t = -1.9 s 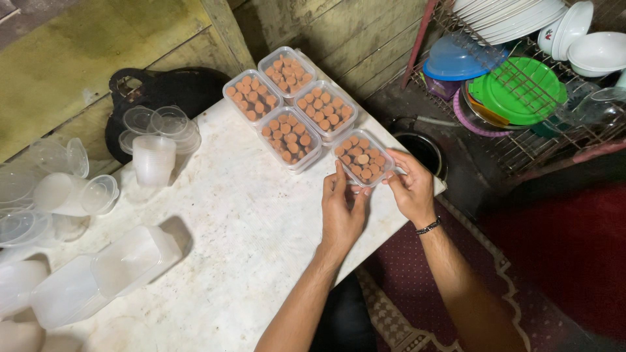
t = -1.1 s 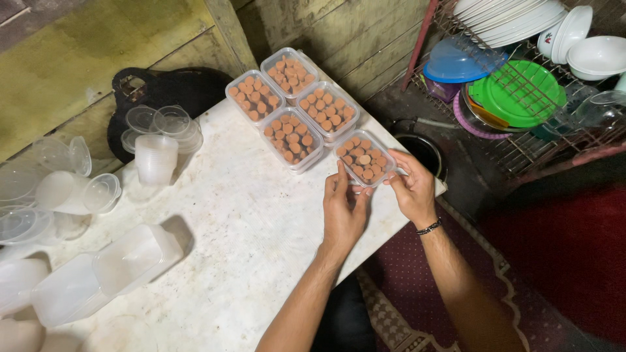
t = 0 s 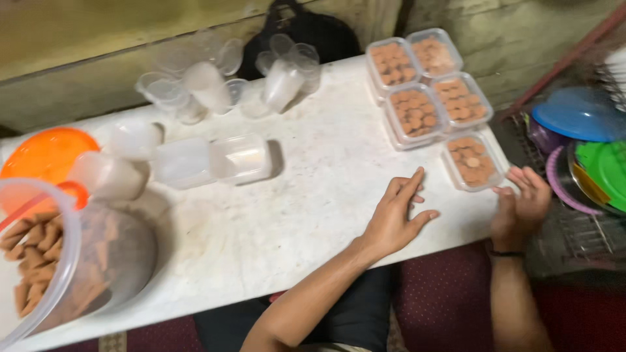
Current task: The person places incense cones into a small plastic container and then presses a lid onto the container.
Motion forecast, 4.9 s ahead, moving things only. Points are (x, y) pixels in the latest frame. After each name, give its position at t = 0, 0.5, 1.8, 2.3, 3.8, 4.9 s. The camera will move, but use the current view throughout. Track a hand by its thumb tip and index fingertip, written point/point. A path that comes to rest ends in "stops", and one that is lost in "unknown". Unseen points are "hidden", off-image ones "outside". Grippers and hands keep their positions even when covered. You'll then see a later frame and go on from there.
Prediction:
small clear plastic container: (241, 157) (241, 157) (235, 158) (235, 158) (254, 240) (254, 244)
left hand: (435, 216)/(421, 169) (234, 194)/(209, 167) (236, 186)/(193, 130) (236, 184)/(191, 131) (209, 239)/(206, 217) outside
right hand: (509, 186)/(529, 171) (299, 203)/(295, 194) (241, 180)/(233, 154) (242, 179)/(233, 154) (249, 263)/(231, 225) (10, 217)/outside

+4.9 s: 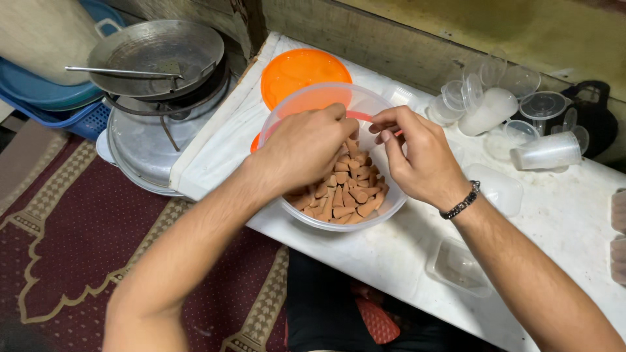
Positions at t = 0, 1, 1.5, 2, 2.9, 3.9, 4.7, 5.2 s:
left hand: (340, 152)/(344, 139) (337, 133)/(335, 140) (435, 182)/(433, 182) (487, 252)/(491, 253) (442, 236)/(450, 238) (473, 254)/(481, 244) (367, 161)/(351, 149) (363, 158)/(355, 148)
right hand: (388, 133)/(375, 125) (401, 134)/(386, 122) (483, 215)/(495, 204) (505, 274)/(512, 267) (449, 254)/(444, 249) (493, 249)/(489, 242) (412, 127)/(406, 113) (407, 133)/(408, 114)

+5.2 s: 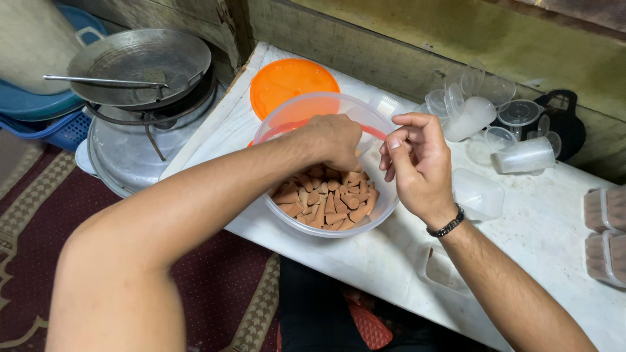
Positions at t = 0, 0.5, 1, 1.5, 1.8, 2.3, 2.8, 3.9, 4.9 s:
brown incense cone: hidden (473, 226) (492, 264) (456, 259) (448, 257) stops
left hand: (354, 164)/(345, 154) (450, 234)/(435, 230) (472, 269)/(472, 258) (433, 243)/(439, 239) (432, 243)/(436, 241) (433, 242)/(436, 238) (457, 266)/(469, 249) (329, 173)/(328, 166) (328, 165)/(329, 159)
right hand: (396, 139)/(397, 121) (502, 198)/(500, 186) (498, 269)/(493, 257) (459, 262)/(453, 261) (450, 261)/(446, 259) (462, 259)/(458, 257) (479, 224)/(478, 218) (393, 154)/(383, 145) (389, 157)/(381, 146)

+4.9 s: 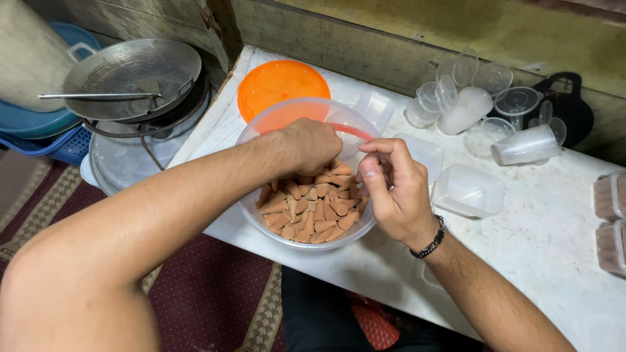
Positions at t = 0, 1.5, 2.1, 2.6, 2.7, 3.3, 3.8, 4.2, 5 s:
brown incense cone: hidden (342, 163) (349, 160) (479, 219) (491, 241) (451, 262) stops
brown incense cone: hidden hidden hidden (460, 218) (496, 251) (451, 246) (449, 249) (473, 268) (466, 264)
left hand: (318, 169)/(318, 163) (316, 181)/(310, 175) (325, 176)/(314, 167) (455, 221)/(433, 202) (487, 263)/(472, 236) (445, 249)/(446, 241) (444, 253)/(445, 246) (464, 273)/(466, 264) (445, 302)/(459, 239)
right hand: (370, 161)/(363, 150) (361, 171)/(358, 164) (368, 167)/(365, 158) (500, 227)/(501, 221) (509, 247)/(508, 247) (462, 270)/(462, 268) (458, 268)/(457, 264) (480, 276)/(476, 267) (464, 270)/(465, 272)

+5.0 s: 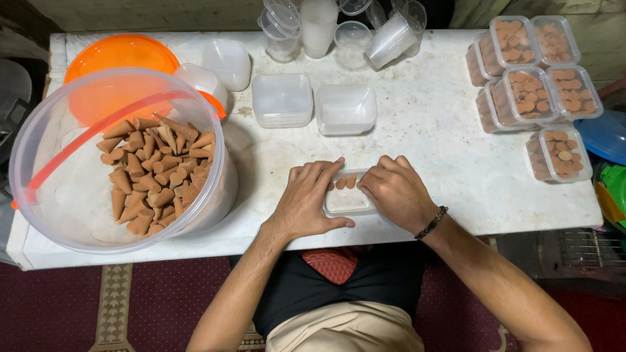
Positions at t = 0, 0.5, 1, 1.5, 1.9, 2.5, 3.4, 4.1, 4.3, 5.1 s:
left hand: (350, 225)/(343, 161) (350, 218)/(345, 162) (348, 218)/(345, 162) (341, 240)/(335, 171) (166, 203)/(173, 176) (122, 181)/(133, 172) (133, 166)/(118, 142) (102, 143)/(112, 137) (138, 161)/(135, 153) (173, 166)/(163, 149)
right hand: (366, 187)/(367, 188) (365, 186)/(366, 185) (371, 181)/(372, 179) (363, 166)/(362, 159) (222, 163)/(217, 156) (141, 136)/(119, 139) (146, 146)/(134, 144) (158, 151)/(149, 141) (153, 147)/(148, 140) (154, 142)/(152, 134)

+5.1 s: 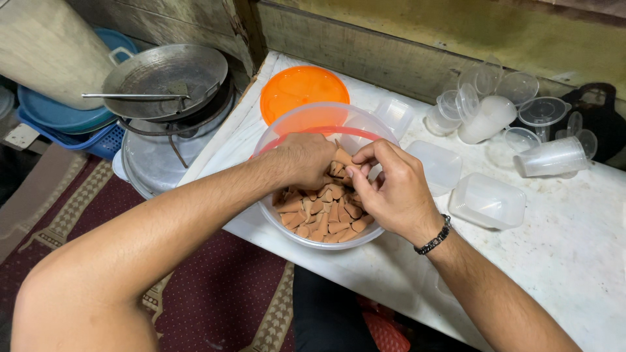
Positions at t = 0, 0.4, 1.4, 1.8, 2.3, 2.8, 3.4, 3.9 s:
brown incense cone: (343, 156) (401, 138) (554, 251) (515, 240) (445, 276) stops
brown incense cone: hidden (355, 170) (511, 305) (460, 276) (427, 249) (429, 251) (478, 275) (455, 277)
left hand: (330, 185)/(326, 167) (333, 168)/(342, 166) (501, 312)/(503, 301) (466, 286)/(456, 258) (428, 256)/(425, 235) (430, 260)/(426, 237) (456, 270)/(461, 243) (443, 263)/(448, 244)
right hand: (354, 168)/(359, 163) (405, 154)/(416, 147) (552, 263)/(564, 265) (514, 251)/(533, 245) (451, 281)/(449, 278) (447, 280)/(444, 272) (489, 286)/(482, 278) (461, 284)/(457, 279)

